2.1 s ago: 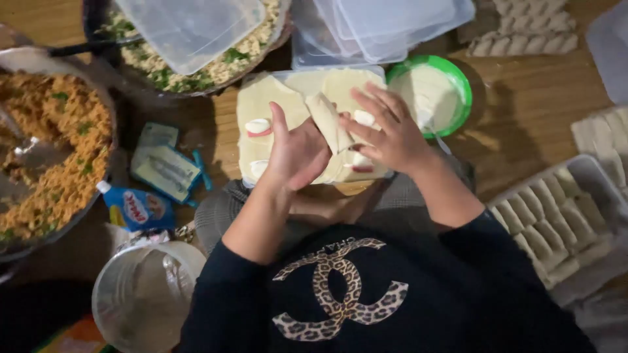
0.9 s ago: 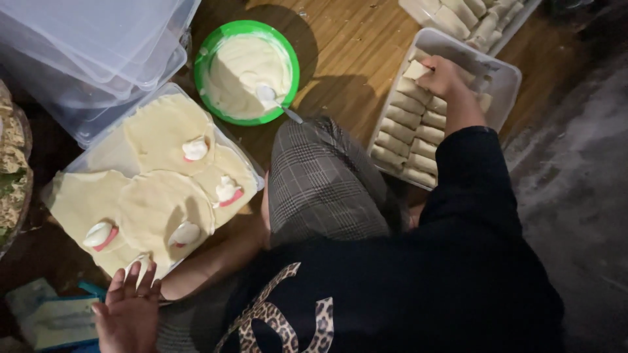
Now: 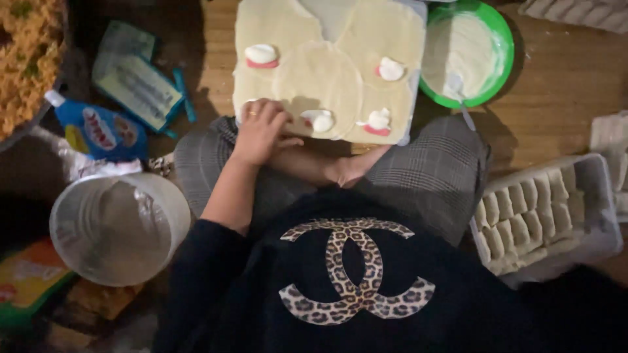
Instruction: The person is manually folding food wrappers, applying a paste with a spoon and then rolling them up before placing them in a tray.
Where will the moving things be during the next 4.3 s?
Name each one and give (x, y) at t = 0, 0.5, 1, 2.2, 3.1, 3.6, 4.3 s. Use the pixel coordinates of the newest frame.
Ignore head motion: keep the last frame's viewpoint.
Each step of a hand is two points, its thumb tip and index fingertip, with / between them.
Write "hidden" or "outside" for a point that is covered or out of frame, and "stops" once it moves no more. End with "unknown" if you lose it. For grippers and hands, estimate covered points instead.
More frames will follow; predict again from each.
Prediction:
left hand: (300, 142)/(289, 120) (293, 129)/(288, 127) (286, 111)/(282, 107) (280, 113)/(282, 111) (294, 127)/(297, 117) (300, 129)/(289, 99) (301, 129)/(295, 99)
right hand: (431, 113)/(435, 101) (320, 138)/(331, 137) (327, 104)/(327, 98) (353, 98)/(359, 95) (307, 99)/(307, 96) (310, 87)/(312, 82) (305, 75)/(306, 77)

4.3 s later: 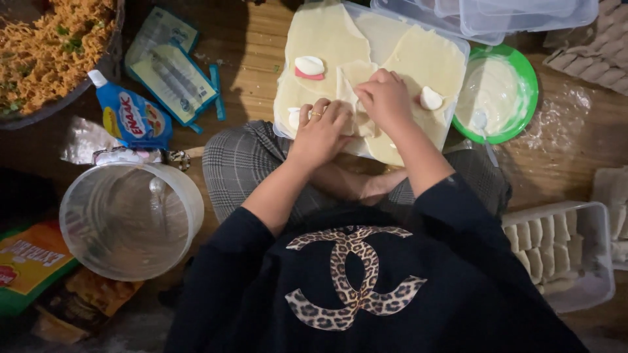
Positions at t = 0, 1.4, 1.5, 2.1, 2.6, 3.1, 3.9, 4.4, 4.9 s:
pale wrapper with filling: (357, 101) (366, 82) (364, 83) (366, 69) (371, 39) (400, 69) (531, 171) (624, 230) (568, 218)
left hand: (349, 143)/(348, 113) (350, 84)/(352, 88) (355, 89)/(354, 88) (344, 64)/(356, 67) (358, 31)/(357, 27) (397, 68)/(411, 45) (533, 134)/(543, 185) (490, 170)/(483, 181) (488, 151)/(474, 156)
right hand: (359, 92)/(359, 94) (378, 93)/(374, 91) (372, 104)/(374, 91) (390, 66)/(375, 66) (387, 59)/(385, 40) (439, 80)/(457, 23) (542, 179)/(549, 153) (612, 228)/(624, 224) (562, 223)/(578, 211)

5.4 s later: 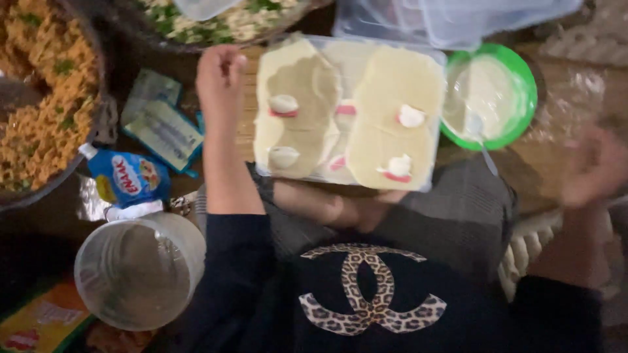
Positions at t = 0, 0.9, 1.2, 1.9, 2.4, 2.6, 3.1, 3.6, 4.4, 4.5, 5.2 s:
pale wrapper with filling: (297, 78) (292, 76) (292, 72) (290, 66) (296, 78) (298, 76) (293, 69) (294, 70) (295, 71) stops
left hand: (242, 60)/(236, 53) (249, 111)/(249, 107) (242, 102)/(243, 100) (243, 100)/(245, 100) (238, 97)/(243, 104) (244, 95)/(246, 97) (264, 104)/(260, 102) (266, 106)/(264, 98) (264, 105)/(261, 83) stops
right hand: (581, 136)/(588, 128) (290, 102)/(290, 97) (292, 86)/(291, 83) (252, 103)/(242, 100) (312, 100)/(307, 86) (325, 110)/(325, 106) (282, 98)/(280, 94) (288, 50)/(284, 46) (298, 41)/(295, 40) (295, 59)/(304, 59) (274, 109)/(274, 86)

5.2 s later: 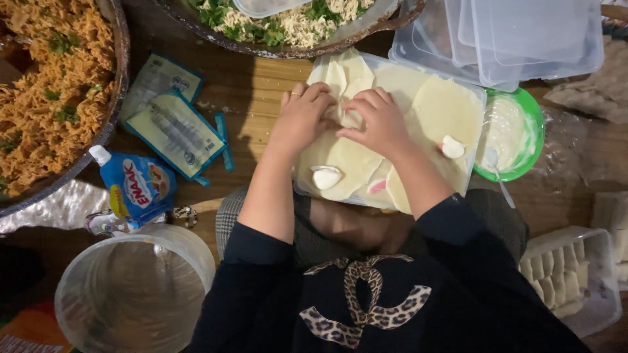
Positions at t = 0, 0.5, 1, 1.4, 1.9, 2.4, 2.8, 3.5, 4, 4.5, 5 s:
pale wrapper with filling: (344, 93) (345, 95) (349, 92) (353, 84) (354, 77) (357, 94) (360, 95) (360, 92) (358, 87) (359, 99) (358, 86)
left hand: (333, 127)/(331, 107) (327, 117)/(329, 106) (335, 96)/(333, 79) (336, 86)/(338, 75) (345, 90)/(349, 72) (344, 107)/(347, 89) (341, 108)/(346, 91) (342, 103)/(344, 84) (342, 107)/(343, 82) (340, 109)/(338, 97) (340, 91)/(345, 81)
right hand: (340, 131)/(346, 108) (347, 119)/(349, 109) (364, 98)/(364, 90) (374, 90)/(372, 82) (363, 91)/(359, 76) (367, 108)/(365, 91) (371, 108)/(369, 89) (369, 55)/(363, 61) (367, 105)/(365, 81) (372, 109)/(371, 93) (374, 86)/(368, 81)

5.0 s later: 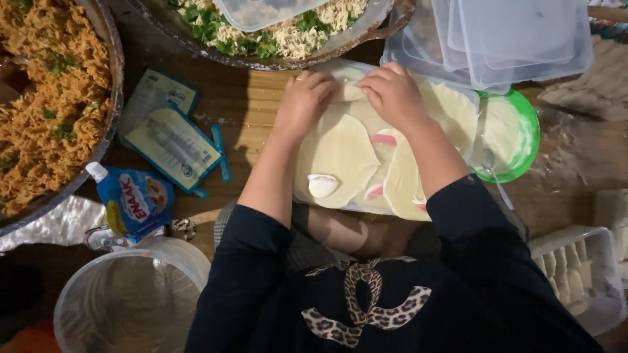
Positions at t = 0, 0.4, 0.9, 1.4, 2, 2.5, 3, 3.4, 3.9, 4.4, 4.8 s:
pale wrapper with filling: (349, 91) (352, 82) (386, 145) (476, 209) (571, 226) (614, 272) (619, 287) hidden hidden hidden hidden
pale wrapper with filling: (338, 162) (338, 162) (338, 162) (338, 162) (338, 162) (338, 162) (338, 162) (338, 162) (338, 162) (329, 162) (325, 156)
left hand: (332, 97)/(336, 88) (341, 106)/(347, 72) (321, 124)/(398, 112) (414, 222)/(464, 173) (614, 310)/(594, 242) (479, 246)/(479, 228) (430, 231)/(421, 213) (409, 218)/(407, 206) (384, 204)/(384, 193) (290, 201)/(291, 193) (292, 201)/(290, 197)
right hand: (366, 91)/(359, 86) (364, 83)/(364, 57) (390, 223)/(383, 152) (473, 226)/(520, 184) (544, 246)/(543, 236) (603, 273)/(625, 272) (615, 290)/(624, 280) (572, 273)/(581, 275) (504, 207)/(506, 201) (333, 229)/(335, 220) (334, 196)/(335, 194)

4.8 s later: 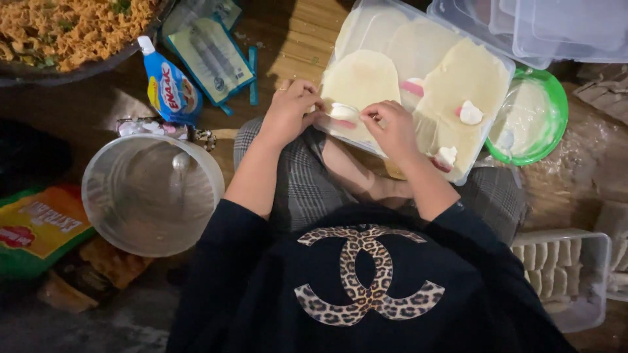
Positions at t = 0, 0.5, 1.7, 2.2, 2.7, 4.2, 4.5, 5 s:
pale wrapper with filling: (358, 88) (359, 85) (373, 91) (375, 93) (372, 85) (373, 83) (377, 70) (379, 72)
left hand: (321, 114)/(320, 109) (327, 93)/(326, 92) (348, 114)/(353, 104) (342, 115)/(353, 86) (345, 118)/(350, 87) (360, 99)/(364, 80) (371, 59)/(372, 52) (372, 78)/(381, 57)
right hand: (361, 117)/(363, 114) (360, 100)/(355, 95) (384, 133)/(391, 125) (392, 124)/(394, 126) (368, 108)/(370, 106) (374, 102)/(380, 91) (398, 80)/(399, 75) (388, 86)/(391, 67)

